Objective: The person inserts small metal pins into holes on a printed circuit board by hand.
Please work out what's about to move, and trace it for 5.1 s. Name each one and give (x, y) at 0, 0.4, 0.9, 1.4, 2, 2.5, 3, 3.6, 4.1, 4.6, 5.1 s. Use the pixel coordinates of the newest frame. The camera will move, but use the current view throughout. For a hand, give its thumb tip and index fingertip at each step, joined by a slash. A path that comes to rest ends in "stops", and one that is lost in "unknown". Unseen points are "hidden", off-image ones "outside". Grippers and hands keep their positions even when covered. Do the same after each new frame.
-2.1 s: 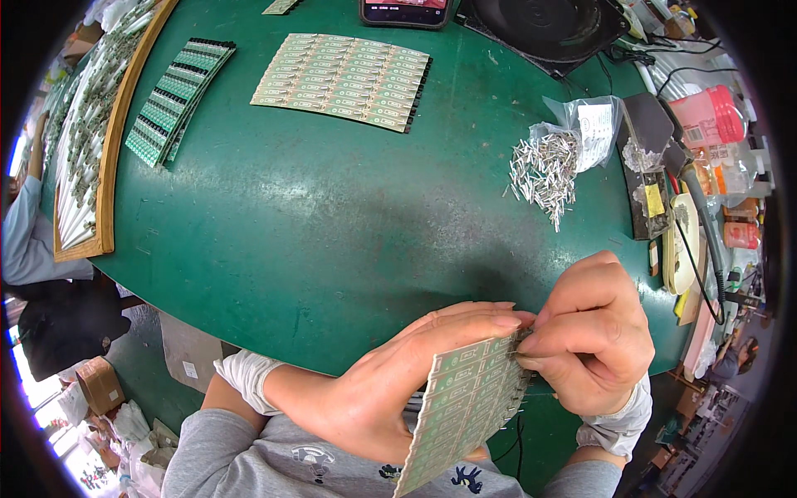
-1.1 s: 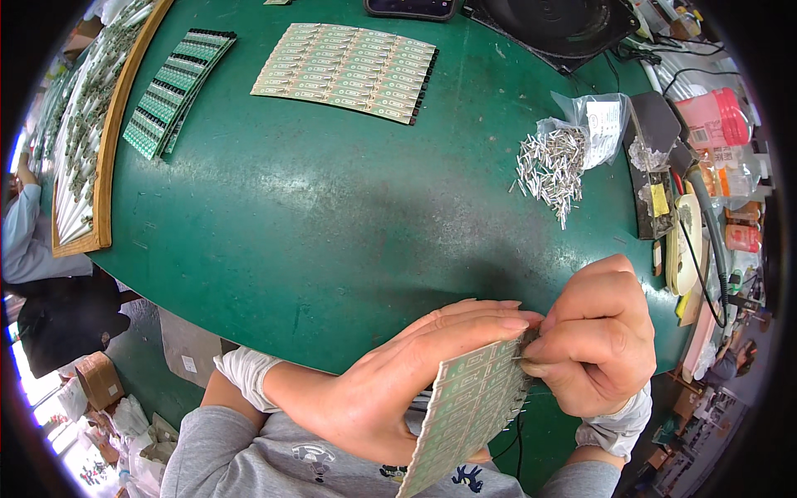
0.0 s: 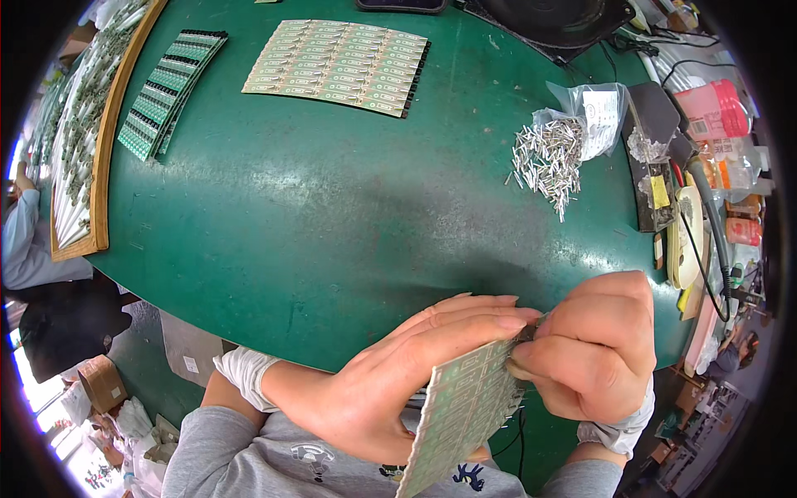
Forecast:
green printed circuit board panel: (467, 410) (471, 399) (477, 390) (473, 383) (453, 390) (449, 391) (451, 394) (462, 389) (460, 381) (462, 390) (455, 393)
left hand: (473, 450)/(518, 313) (474, 453)/(515, 311) (477, 446)/(514, 314) (475, 446)/(512, 308) (466, 453)/(499, 301) (460, 459)/(502, 304) (460, 459)/(506, 316) (468, 449)/(502, 308) (464, 438)/(507, 308) (464, 448)/(510, 310) (467, 453)/(506, 302)
right hand: (519, 360)/(525, 353) (556, 302)/(550, 279) (544, 206)/(547, 196) (566, 227)/(567, 213) (510, 355)/(528, 342) (505, 354)/(518, 351) (505, 356)/(513, 361) (546, 291)/(541, 259) (531, 220)/(529, 203) (524, 360)/(543, 345) (501, 378)/(512, 369)

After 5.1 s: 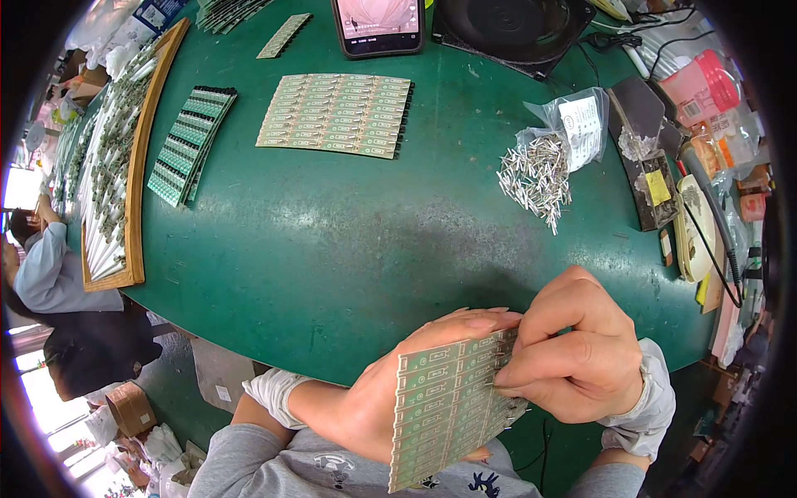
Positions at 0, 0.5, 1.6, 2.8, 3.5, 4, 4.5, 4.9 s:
small metal pin: hidden hidden hidden (507, 381) (496, 399) hidden hidden hidden
right hand: (499, 385)/(503, 375) (501, 387)/(507, 371) (551, 225)/(549, 209) (520, 377)/(528, 365) (500, 401)/(504, 383) (521, 404)/(499, 391) (565, 249)/(559, 222) (551, 226)/(546, 213)

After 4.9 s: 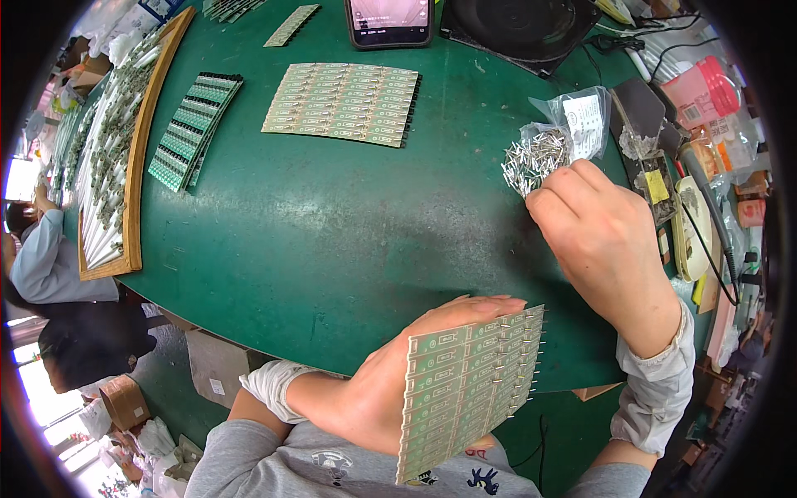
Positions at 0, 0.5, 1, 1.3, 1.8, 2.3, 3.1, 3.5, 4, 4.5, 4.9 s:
small metal pin: hidden hidden hidden hidden (550, 214) (493, 387) (495, 395) (495, 397) hidden hidden hidden
left hand: (478, 443)/(506, 304) (480, 437)/(507, 310) (486, 434)/(500, 305) (486, 438)/(500, 306) (483, 441)/(493, 305) (479, 447)/(492, 295) (477, 448)/(498, 295) unknown
right hand: (553, 219)/(548, 206) (560, 215)/(561, 212) (562, 214)/(558, 206) (572, 225)/(566, 206) (556, 239)/(565, 227) (496, 389)/(502, 376) (501, 394)/(505, 381) (491, 400)/(503, 389) (506, 396)/(499, 387) (533, 370)/(520, 352) (566, 236)/(556, 216)

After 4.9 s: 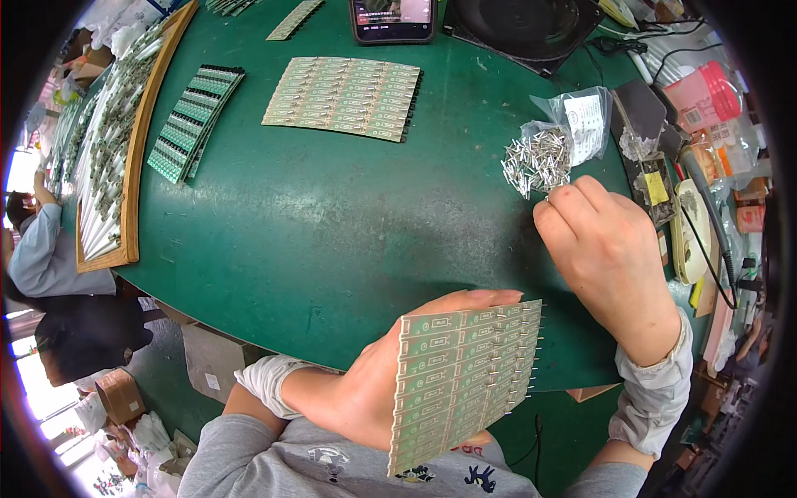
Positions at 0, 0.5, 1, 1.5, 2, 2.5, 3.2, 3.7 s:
green printed circuit board panel: (463, 378) (464, 378) (464, 380) (463, 378) (462, 381) (469, 376) (460, 363) (458, 369)
small metal pin: hidden hidden hidden hidden hidden hidden (515, 381) (488, 396)
left hand: (477, 445)/(494, 296) (477, 446)/(484, 293) (481, 448)/(479, 282) (481, 445)/(481, 290) (475, 442)/(481, 285) (476, 437)/(491, 300) (481, 434)/(474, 263) (481, 443)/(469, 258)
right hand: (564, 236)/(555, 215) (555, 326)/(557, 306) (497, 394)/(498, 385) (503, 395)/(491, 397) (542, 359)/(528, 335) (568, 241)/(567, 231) (521, 377)/(529, 360) (492, 400)/(495, 382)

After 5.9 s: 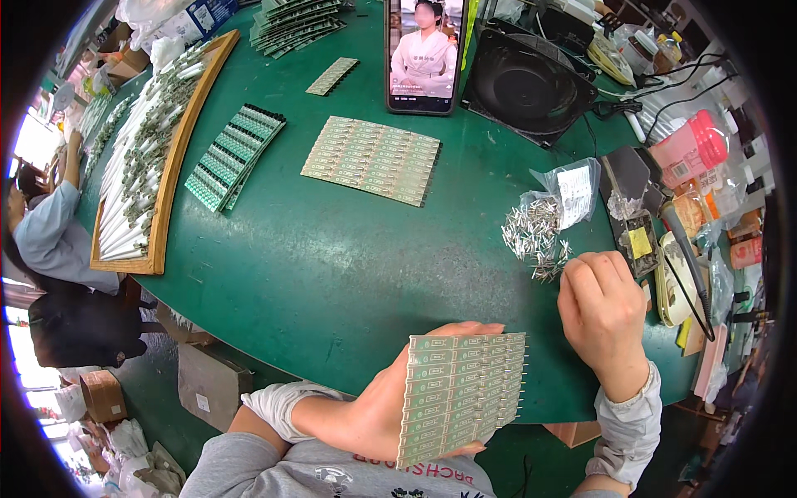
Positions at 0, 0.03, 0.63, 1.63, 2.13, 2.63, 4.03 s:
left hand: (473, 450)/(472, 322) (473, 451)/(472, 322) (472, 452)/(467, 313) (476, 454)/(467, 304) (476, 454)/(466, 310) (476, 456)/(469, 311) (477, 454)/(475, 313)
right hand: (571, 280)/(571, 269) (571, 278)/(571, 268) (557, 350)/(554, 332) (473, 436)/(483, 424) (474, 436)/(484, 423) (475, 439)/(483, 421) (489, 436)/(479, 429)

